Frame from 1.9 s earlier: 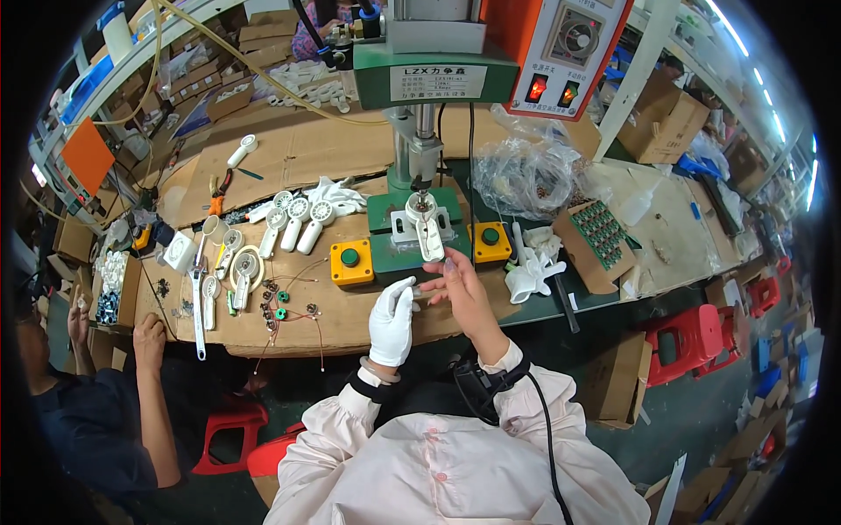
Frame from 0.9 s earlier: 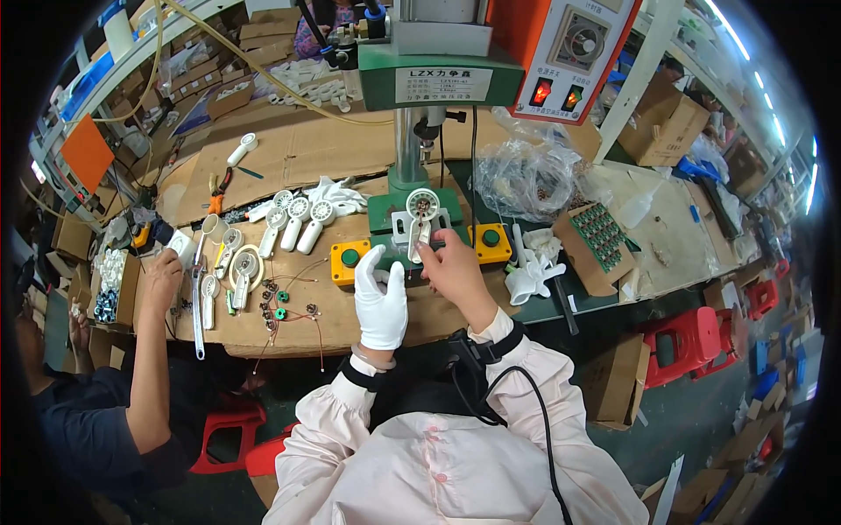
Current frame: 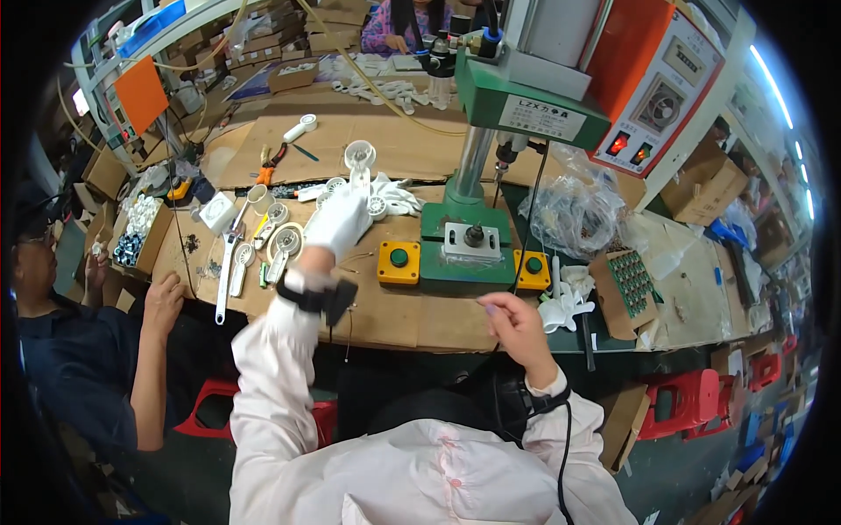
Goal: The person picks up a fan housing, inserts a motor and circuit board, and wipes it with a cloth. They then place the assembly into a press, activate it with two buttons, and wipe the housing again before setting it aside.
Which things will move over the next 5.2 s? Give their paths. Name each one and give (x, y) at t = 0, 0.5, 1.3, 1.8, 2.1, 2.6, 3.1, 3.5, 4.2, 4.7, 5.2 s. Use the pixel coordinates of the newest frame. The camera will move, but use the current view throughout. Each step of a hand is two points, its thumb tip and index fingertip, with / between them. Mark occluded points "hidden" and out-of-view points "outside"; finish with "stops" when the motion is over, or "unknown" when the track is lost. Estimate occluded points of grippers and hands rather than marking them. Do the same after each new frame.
white plastic fan housing: (359, 167) (389, 139) (396, 122) stops
white plastic fan housing: (369, 217) (369, 217) (369, 217) (362, 213) (312, 196) (285, 299) (355, 311) (442, 331) (448, 342) stops
small motor with red wire: (347, 302) (347, 302) (347, 302) (347, 302) (347, 302) (348, 306) (417, 305) (455, 322) (455, 332) stops
left hand: (364, 211)/(368, 200) (392, 150)/(395, 148) (337, 245)/(328, 236) (367, 229)/(355, 222) (331, 211)/(327, 210) (292, 300)/(305, 278) (364, 315)/(365, 303) (447, 337)/(455, 319) (453, 341)/(467, 329) (439, 312)/(470, 321) (440, 312)/(468, 316)
right hand: (489, 310)/(480, 302) (551, 338)/(543, 337) (505, 349)/(496, 349) unknown

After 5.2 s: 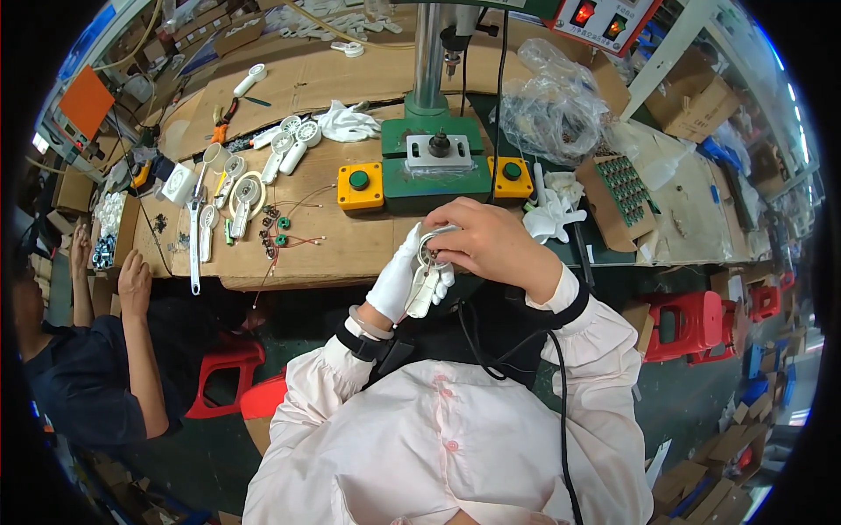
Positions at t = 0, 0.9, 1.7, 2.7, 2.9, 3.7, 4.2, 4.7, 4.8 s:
left hand: (414, 231)/(447, 232) (410, 229)/(440, 233) (403, 224)/(436, 231) (402, 222)/(431, 224) stops

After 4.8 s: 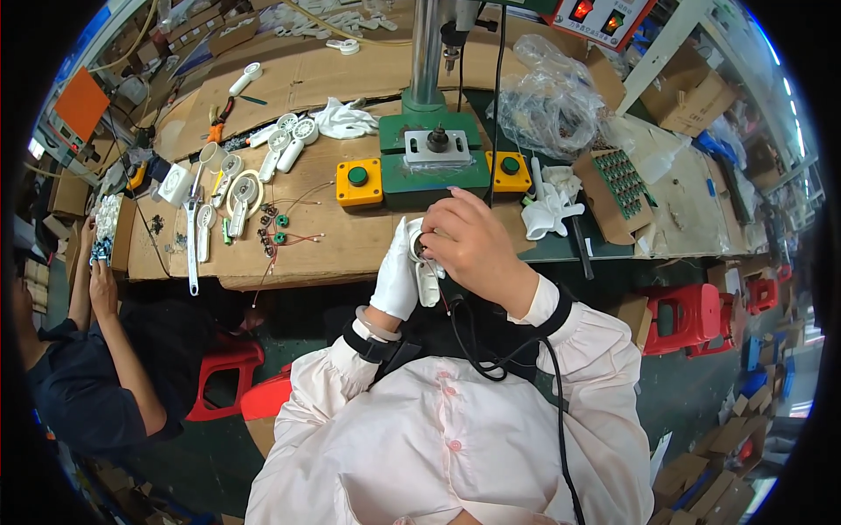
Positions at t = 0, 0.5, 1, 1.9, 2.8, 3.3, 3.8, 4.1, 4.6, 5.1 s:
small motor with red wire: (420, 245) (424, 248) (426, 245) (432, 248) (432, 251) (411, 228) (415, 229) (416, 228) (419, 229) (426, 232)
left hand: (402, 228)/(429, 223) (407, 230)/(432, 225) (410, 221)/(438, 223) (407, 219)/(442, 228) (413, 222)/(441, 229) (382, 203)/(429, 203) (387, 203)/(428, 202) (388, 204)/(430, 202) (391, 204)/(433, 203) (398, 205)/(442, 206)
right hand: (431, 252)/(431, 242) (436, 255)/(432, 245) (440, 250)/(433, 237) (437, 254)/(434, 243) (440, 259)/(436, 250) (435, 267)/(438, 257) (432, 262)/(438, 256) (433, 261)/(439, 259) (435, 263)/(443, 265) (446, 266)/(447, 260)

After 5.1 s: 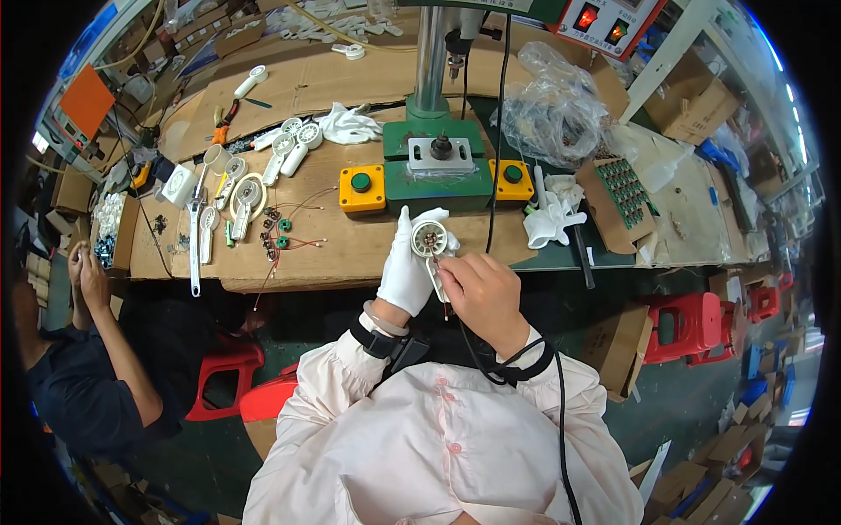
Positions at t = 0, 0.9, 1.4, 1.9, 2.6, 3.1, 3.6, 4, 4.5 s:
white plastic fan housing: (432, 257) (448, 266) (445, 266) hidden hidden hidden (440, 259) stops
small motor with red wire: (428, 239) (448, 248) hidden hidden hidden hidden (441, 242) stops
white cloth glove rag: (551, 222) (539, 222) (458, 257) (456, 268) (455, 267) (452, 259) (544, 252) (543, 207) (550, 202)
left hand: (401, 212)/(445, 213) (426, 223)/(460, 236) (439, 236)/(453, 232) (458, 263)/(449, 229) (456, 264)/(450, 239) (453, 257)/(447, 231) (414, 219)/(442, 204) (412, 214)/(447, 204) (417, 216)/(449, 207)
right hand: (448, 273)/(449, 267) (547, 222)/(552, 205) (457, 255)/(463, 229) (461, 270)/(451, 240) (466, 271)/(456, 236) (462, 261)/(456, 231) (541, 239)/(548, 222) (549, 220)/(556, 202) (490, 243)/(490, 233)

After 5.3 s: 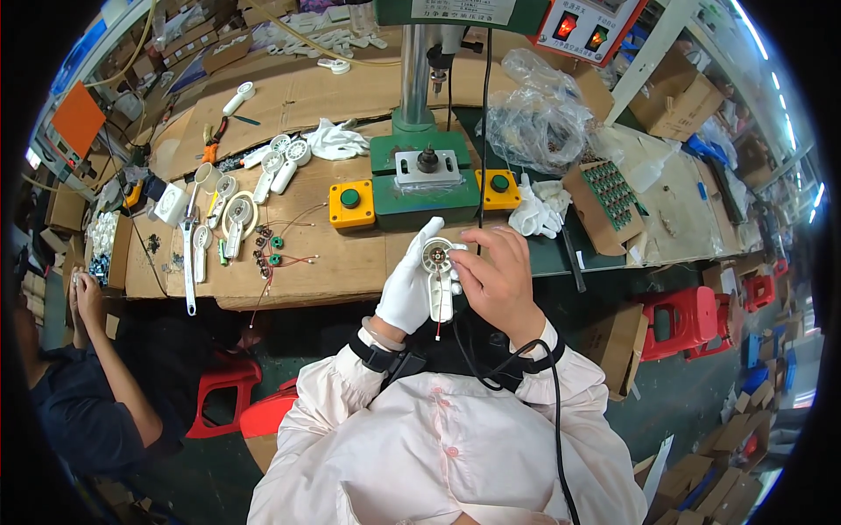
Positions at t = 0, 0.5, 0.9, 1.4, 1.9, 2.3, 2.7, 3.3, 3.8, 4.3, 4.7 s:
left hand: (418, 240)/(437, 220) (423, 245)/(439, 223) (428, 249)/(442, 226) (430, 251)/(443, 228) (422, 249)/(442, 231) (418, 243)/(450, 232) (417, 241)/(451, 233) (421, 245)/(450, 235) (411, 236)/(450, 239) stops
right hand: (461, 266)/(460, 254) (460, 268)/(461, 255) (450, 273)/(454, 255) (449, 273)/(451, 258) (460, 264)/(462, 250) (484, 257)/(485, 247) (479, 259)/(479, 251) (479, 263)/(476, 255) (484, 261)/(489, 268) (536, 229)/(537, 225) (521, 231)/(524, 220)

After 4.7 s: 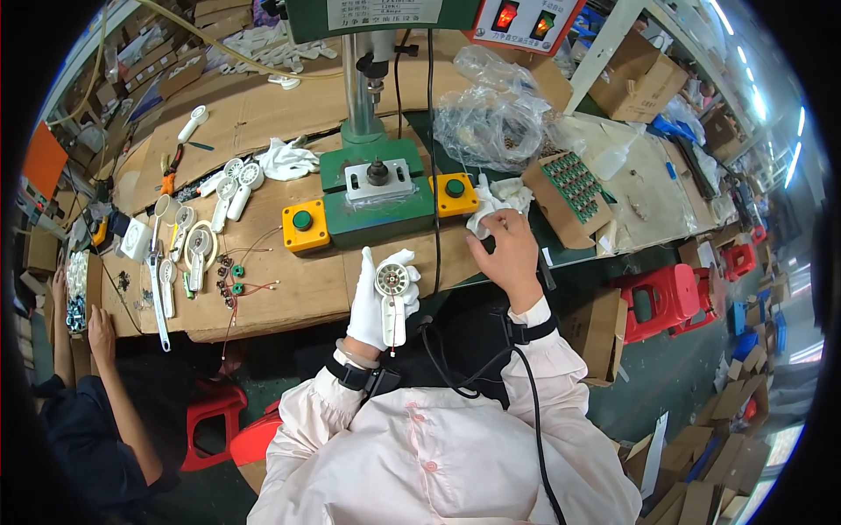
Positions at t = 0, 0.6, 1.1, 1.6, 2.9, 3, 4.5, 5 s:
white cloth glove rag: (491, 209) (423, 278) (414, 281) (411, 290) (496, 216) stops
left hand: (363, 252)/(411, 255) (369, 253)/(415, 254) (375, 255)/(418, 254) (384, 258)/(421, 260) (365, 247)/(407, 245) (364, 247)/(406, 244) (360, 247)/(400, 240) (360, 246)/(396, 239)
right hand: (483, 234)/(485, 222) (439, 282)/(434, 268) (419, 294)/(420, 285) (415, 296)/(418, 286) (418, 321)/(421, 318) (414, 325)/(418, 321) (408, 320)/(397, 308) (410, 319)/(395, 310)

